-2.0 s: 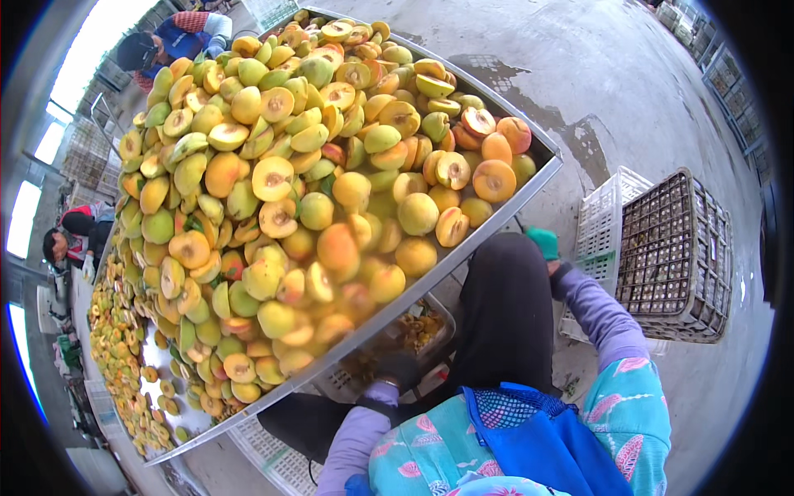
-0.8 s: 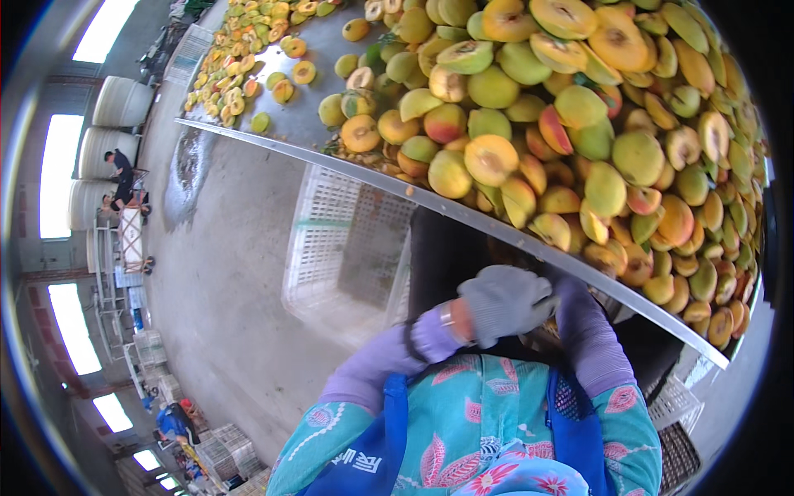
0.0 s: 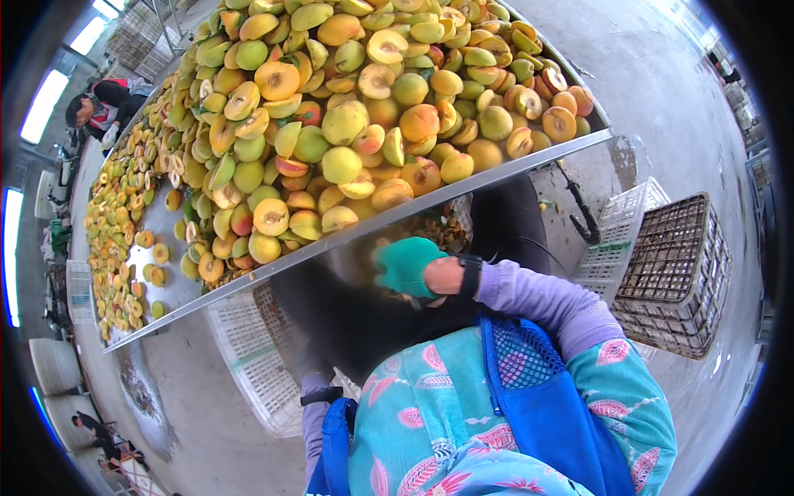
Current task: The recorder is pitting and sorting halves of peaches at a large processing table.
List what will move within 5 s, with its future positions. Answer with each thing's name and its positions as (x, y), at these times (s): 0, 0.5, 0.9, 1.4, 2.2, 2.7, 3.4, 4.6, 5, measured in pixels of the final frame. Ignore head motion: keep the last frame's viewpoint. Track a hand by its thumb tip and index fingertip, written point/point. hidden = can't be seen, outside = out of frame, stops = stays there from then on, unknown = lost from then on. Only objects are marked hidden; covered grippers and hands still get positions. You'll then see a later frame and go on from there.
wooden-handled pitting tool: hidden (437, 228) hidden hidden (390, 203) (370, 221) (393, 221) (374, 243) (367, 249)
crate of peach pits: (419, 246) (419, 246) (412, 255) (406, 263) (418, 237) stops
yellow-green peach half: hidden hidden hidden hidden (271, 211) (338, 258) (370, 259) (355, 228) (355, 225)
left hand: (328, 350)/(320, 338) (281, 310)/(273, 304) (357, 251)/(346, 247) (350, 249)/(344, 242) (289, 213)/(261, 199) (338, 252)/(340, 230) (388, 260)/(357, 227) (328, 207)/(350, 207) (339, 198)/(356, 209)
right hand: (381, 280)/(384, 270) (434, 253)/(435, 234) (440, 204)/(441, 196) (429, 218)/(427, 209) (384, 220)/(381, 216) (366, 239)/(369, 223) (405, 262)/(397, 218) (376, 262)/(382, 238) (363, 268)/(372, 249)

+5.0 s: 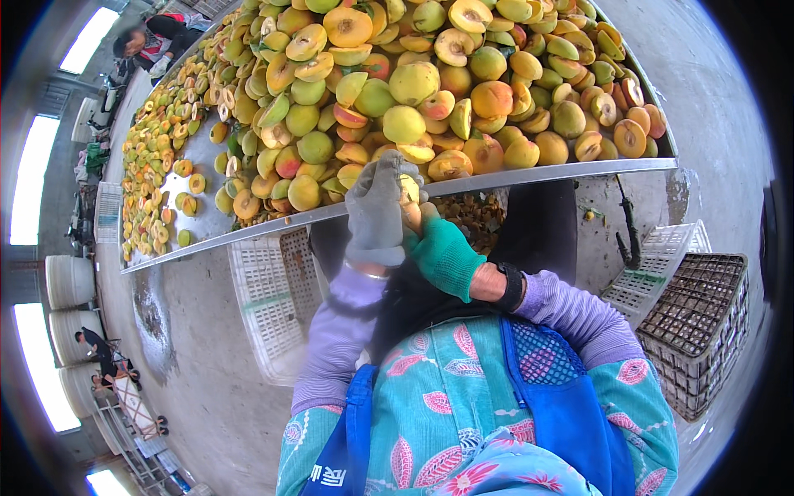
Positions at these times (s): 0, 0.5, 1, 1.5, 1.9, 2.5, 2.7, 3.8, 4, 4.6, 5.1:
wooden-handled pitting tool: (412, 217) (413, 219) (416, 216) (428, 238) (436, 240) (390, 218) (393, 208) (420, 265) (409, 255) (436, 226) (460, 259)
yellow-green peach half: (407, 191) (401, 200) (418, 189) (420, 189) (316, 251) (292, 241) stops
yellow peach half: hidden hidden hidden hidden hidden (340, 199) (370, 202) (407, 204) (381, 206) hidden hidden
left hand: (394, 158)/(410, 174) (366, 174)/(395, 175) (415, 143)/(422, 158) (428, 157)/(433, 167) (316, 217)/(328, 212) (327, 194)/(336, 176) (388, 198)/(375, 176) (408, 163)/(428, 195) (347, 174)/(383, 186) (362, 189)/(351, 166) (327, 177)/(319, 152)
right hand: (404, 235)/(417, 218) (408, 236)/(422, 226) (396, 222)/(404, 226) (407, 229)/(411, 244) (423, 236)/(431, 259) (389, 230)/(405, 220) (389, 225)/(408, 211) (396, 220)/(392, 252) (406, 223)/(406, 263) (422, 213)/(422, 238) (443, 217)/(435, 244)

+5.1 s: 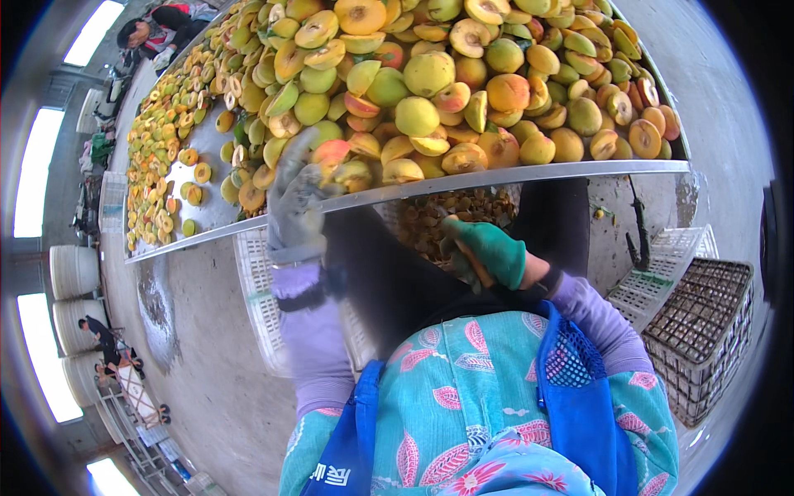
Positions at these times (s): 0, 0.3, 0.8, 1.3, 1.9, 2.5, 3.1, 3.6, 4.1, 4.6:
wooden-handled pitting tool: (470, 255) (410, 216) (417, 207) (419, 212) (444, 245) (436, 249) (426, 274) (419, 205) (396, 202) (411, 207)
red-orange peach half: (331, 155) (392, 200) (402, 189) (409, 200) (438, 187) (428, 200) (366, 214) (326, 249) (293, 279) (293, 279)
yellow peach half: hidden hidden hidden hidden hidden hidden hidden (344, 154) (378, 188) (406, 187)
left hand: (333, 170)/(326, 144) (367, 186)/(391, 172) (384, 180)/(397, 167) (384, 165)/(409, 173) (435, 154)/(448, 170) (439, 174)/(453, 195) (347, 184)/(369, 183) (359, 156)/(347, 137) (340, 172)/(377, 157) (377, 164)/(402, 164)
right hand: (453, 212)/(444, 239) (407, 232)/(419, 218) (413, 213)/(422, 212) (411, 209)/(414, 230) (429, 199)/(426, 233) (428, 209)/(418, 243) (417, 230)/(420, 278) (406, 212)/(409, 222) (391, 213)/(407, 205) (401, 209)/(391, 213)

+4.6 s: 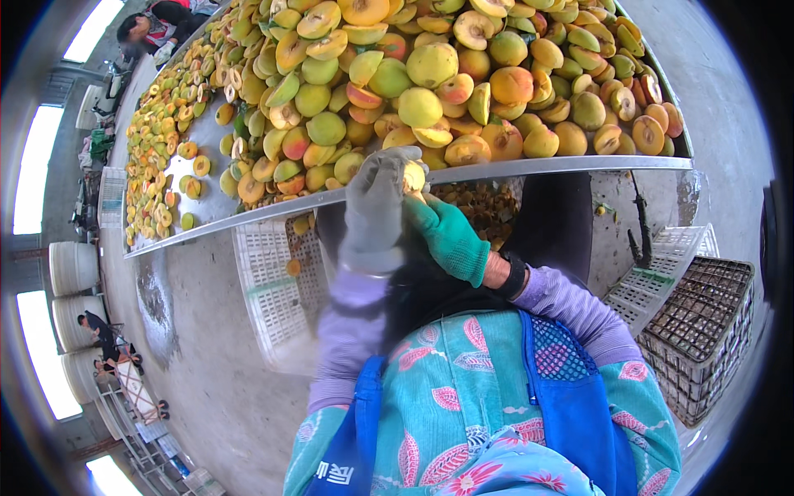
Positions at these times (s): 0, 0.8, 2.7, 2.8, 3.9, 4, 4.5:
wooden-handled pitting tool: (417, 198) (430, 234) (429, 193) (425, 191) (411, 202) (409, 206) (425, 240)
yellow peach half: (412, 177) (429, 159) hidden hidden hidden hidden hidden
green peach half: hidden hidden (351, 159) (345, 162) (399, 182) (402, 184) (415, 183)
left hand: (384, 153)/(408, 154) (432, 129)/(447, 153) (355, 167)/(340, 147) (352, 168)/(334, 148) (377, 168)/(393, 158) (380, 168)/(396, 160) (412, 151)/(427, 170)
right hand: (407, 200)/(396, 204) (424, 171)/(402, 215) (417, 195)/(416, 201) (420, 192)/(419, 196) (400, 203)/(400, 207) (400, 204)/(393, 209) (415, 194)/(412, 236)

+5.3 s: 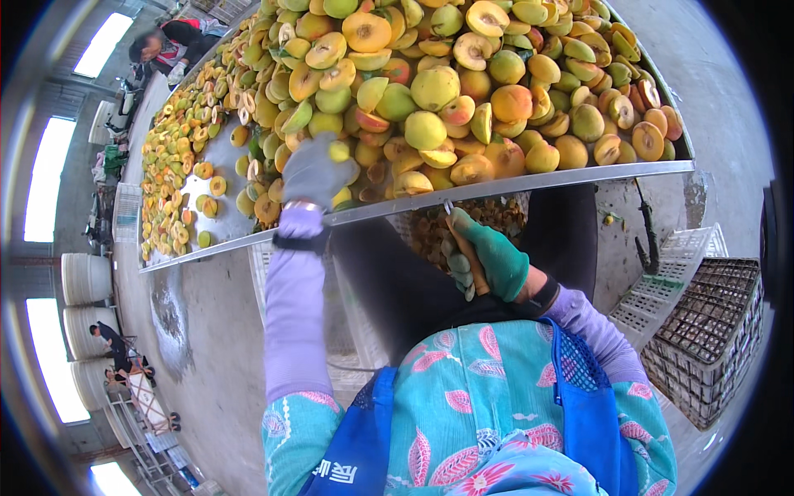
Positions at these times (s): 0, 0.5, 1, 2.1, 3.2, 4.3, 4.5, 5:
wooden-handled pitting tool: (468, 249) (407, 205) (413, 216) (460, 247) (413, 216) (452, 258) (456, 256) (406, 217)
yellow-green peach half: (337, 153) (381, 198) (401, 197) (333, 236) hidden hidden hidden hidden
yellow peach half: hidden hidden hidden hidden hidden hidden (339, 162) (389, 204)
left hand: (345, 163)/(329, 137) (369, 189)/(377, 168) (376, 178)/(399, 175) (332, 204)/(333, 200) (373, 186)/(400, 187) (336, 172)/(312, 162) (343, 170)/(332, 156) (366, 189)/(393, 179)
right hand: (456, 212)/(446, 248) (399, 225)/(414, 203) (403, 228)/(412, 219) (452, 211)/(447, 258) (408, 224)/(428, 226) (451, 224)/(444, 250) (430, 218)/(425, 244) (400, 223)/(415, 230)

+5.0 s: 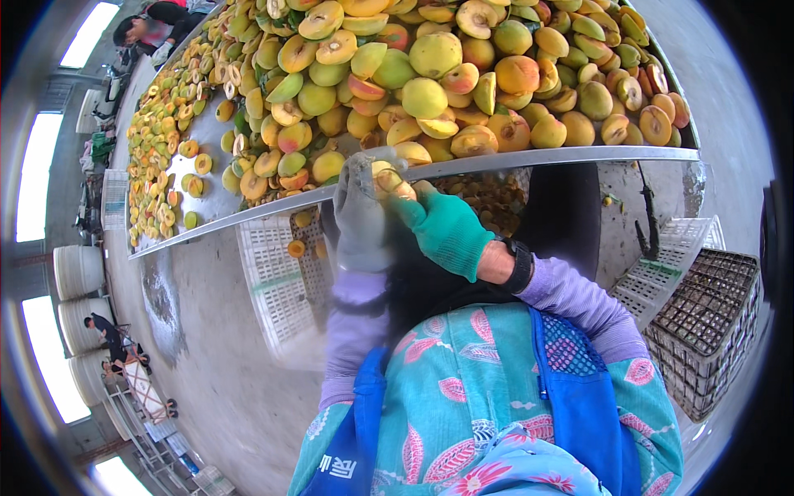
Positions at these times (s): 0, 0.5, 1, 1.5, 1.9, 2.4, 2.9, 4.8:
wooden-handled pitting tool: (403, 192) (413, 187) (431, 234) (438, 221) (452, 238) (395, 185) (405, 193) (453, 217)
yellow peach half: (386, 179) (403, 171) (423, 163) (419, 158) hidden hidden hidden hidden
yellow peach half: hidden hidden hidden hidden (336, 156) (358, 174) (394, 172) hidden
left hand: (360, 161)/(390, 152) (376, 149)/(404, 154) (403, 124)/(436, 154) (382, 132)/(422, 142) (335, 161)/(311, 156) (330, 160)/(354, 137) (379, 154)/(394, 146) (342, 148)/(344, 121)
right hand: (397, 198)/(413, 206) (403, 190)/(401, 223) (423, 180)/(407, 229) (427, 166)/(425, 215) (443, 202)/(441, 238) (389, 206)/(405, 193) (399, 199)/(392, 190) (428, 182)/(424, 214)

